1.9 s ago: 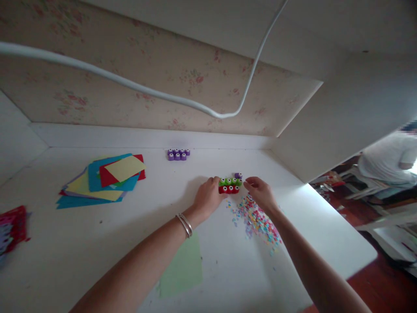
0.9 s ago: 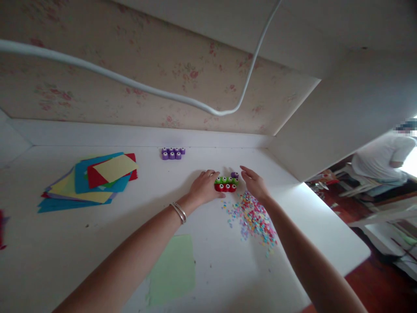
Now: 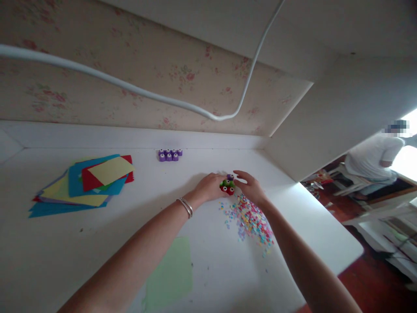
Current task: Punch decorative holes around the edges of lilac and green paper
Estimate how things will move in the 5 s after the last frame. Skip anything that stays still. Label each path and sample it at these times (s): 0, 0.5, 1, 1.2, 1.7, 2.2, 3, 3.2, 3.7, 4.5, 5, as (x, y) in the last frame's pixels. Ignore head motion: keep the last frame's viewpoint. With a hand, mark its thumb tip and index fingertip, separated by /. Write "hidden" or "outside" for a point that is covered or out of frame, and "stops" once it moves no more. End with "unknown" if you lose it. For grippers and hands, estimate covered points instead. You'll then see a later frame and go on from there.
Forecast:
light green paper sheet: (169, 272) (169, 272) (169, 272) (169, 272) (169, 272) (173, 265) (166, 266) (166, 267) (164, 268) (181, 251) (185, 246)
purple craft punch: (175, 157) (175, 157) (175, 157) (175, 157) (176, 163) (167, 218) (161, 230) (161, 230) (161, 233) (152, 249) (154, 250)
left hand: (229, 194)/(231, 184) (228, 196)/(227, 180) (120, 229)/(124, 227) (113, 240)/(120, 235) (117, 256)/(127, 254) (149, 300)/(157, 275) (145, 248)/(158, 231) (145, 249)/(157, 232) (146, 250)/(159, 230) (146, 258)/(155, 246) (147, 261)/(154, 247)
right hand: (235, 180)/(232, 172) (232, 192)/(232, 179) (211, 199)/(206, 197) (182, 175)/(178, 167) (173, 165)/(172, 163) (164, 222)/(159, 218) (163, 259)/(163, 238) (163, 258)/(162, 237) (157, 265)/(157, 232) (180, 249)/(180, 233) (184, 245)/(181, 233)

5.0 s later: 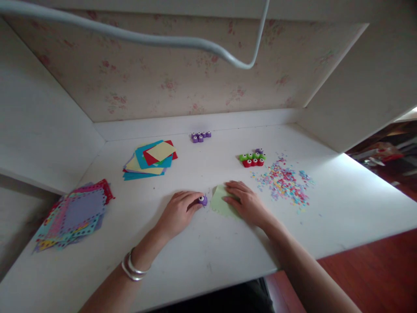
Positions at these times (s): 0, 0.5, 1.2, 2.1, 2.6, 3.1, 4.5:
light green paper sheet: (225, 202) (226, 200) (222, 203) (222, 204) (222, 214) (223, 228) (215, 217)
right hand: (226, 198)/(222, 190) (226, 196)/(226, 188) (225, 197)/(221, 188) (223, 197)/(218, 192) (224, 196)/(218, 194) (229, 217)/(232, 205) (223, 200)/(227, 187)

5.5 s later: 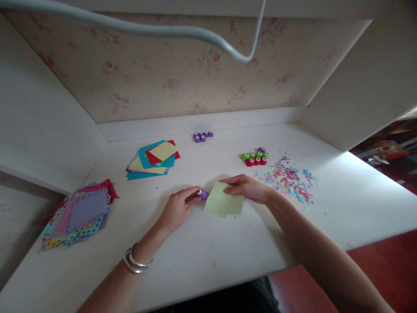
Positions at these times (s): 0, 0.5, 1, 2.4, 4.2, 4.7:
light green paper sheet: (225, 199) (225, 201) (224, 202) (217, 196) stops
purple craft punch: (203, 195) (205, 198) (205, 199) (207, 206) (208, 208) (193, 200)
left hand: (199, 198)/(202, 189) (202, 201)/(206, 192) (203, 201)/(207, 193) (206, 209)/(210, 201) (210, 204)/(207, 206) (196, 195)/(196, 197)
right hand: (224, 193)/(215, 186) (225, 196)/(214, 188) (224, 196)/(214, 190) (223, 201)/(216, 194) stops

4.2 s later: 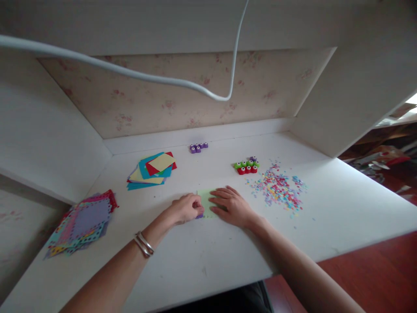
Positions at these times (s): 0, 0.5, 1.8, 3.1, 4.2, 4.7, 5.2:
light green paper sheet: (210, 204) (209, 204) (209, 202) (209, 202) (213, 196) (212, 199) (213, 200)
purple craft punch: (199, 214) (185, 207) (244, 153) (243, 159) stops
purple craft punch: (198, 150) (198, 150) (198, 150) (190, 171) (194, 202) stops
left hand: (203, 211)/(199, 213) (189, 202)/(190, 205) (192, 205)/(195, 200) (178, 199)/(182, 193) (192, 206)/(194, 198) stops
right hand: (213, 209)/(208, 201) (213, 209)/(209, 202) (244, 152)/(246, 152) (191, 172)/(189, 166) (214, 194)/(213, 186) stops

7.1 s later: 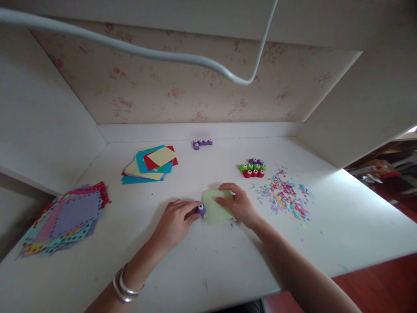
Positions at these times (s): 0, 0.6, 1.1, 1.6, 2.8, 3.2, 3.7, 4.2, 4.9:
light green paper sheet: (218, 206) (212, 208) (212, 206) (212, 207) (214, 208) (214, 208) (210, 202) stops
purple craft punch: (201, 210) (201, 211) (202, 213) (203, 214) (202, 216) (188, 210) (192, 211) (247, 159) (246, 161)
left hand: (200, 214)/(203, 205) (201, 215)/(204, 208) (201, 217)/(205, 210) (202, 216)/(205, 210) (204, 208)/(202, 214) (191, 213)/(193, 203) (195, 215)/(191, 195) (192, 211)/(193, 199) (190, 210)/(195, 211)
right hand: (217, 197)/(219, 191) (215, 209)/(209, 202) (215, 208)/(209, 201) (215, 208)/(209, 201) (216, 209)/(210, 202) (216, 207)/(210, 200) (198, 214)/(190, 214) (247, 155)/(247, 157) (209, 154)/(208, 147)

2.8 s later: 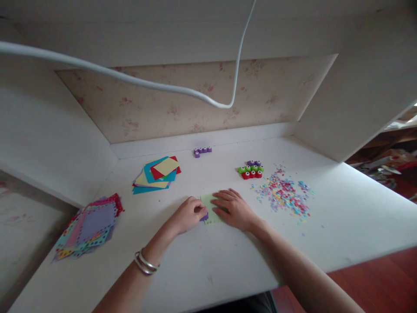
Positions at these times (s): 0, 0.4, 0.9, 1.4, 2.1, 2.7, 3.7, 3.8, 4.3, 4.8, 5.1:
light green paper sheet: (214, 209) (213, 208) (208, 201) (208, 201) (208, 201) (208, 201) (216, 203) (215, 203) (214, 204) (209, 209) (209, 209)
purple craft punch: (204, 217) (190, 212) (194, 212) (243, 162) stops
purple craft punch: (197, 155) (197, 155) (197, 155) (197, 155) (197, 155) (196, 171) (197, 208) (197, 207) (198, 208) (201, 211) (201, 213)
left hand: (205, 209)/(204, 215) (194, 214)/(195, 206) (197, 216)/(192, 198) (194, 211)/(194, 202) (192, 212)/(197, 213) (183, 205)/(187, 200) (196, 211)/(197, 205) (196, 211)/(197, 204) (197, 212)/(198, 204) (199, 217)/(202, 207) (198, 217)/(202, 209)
right hand: (216, 209)/(211, 204) (216, 207)/(211, 202) (198, 213)/(191, 214) (242, 159)/(243, 160) (208, 160)/(206, 155) (196, 172)/(194, 165) (220, 198)/(221, 188) (219, 197)/(221, 186) (217, 198)/(220, 188) (217, 205)/(212, 193) (215, 212)/(208, 205)

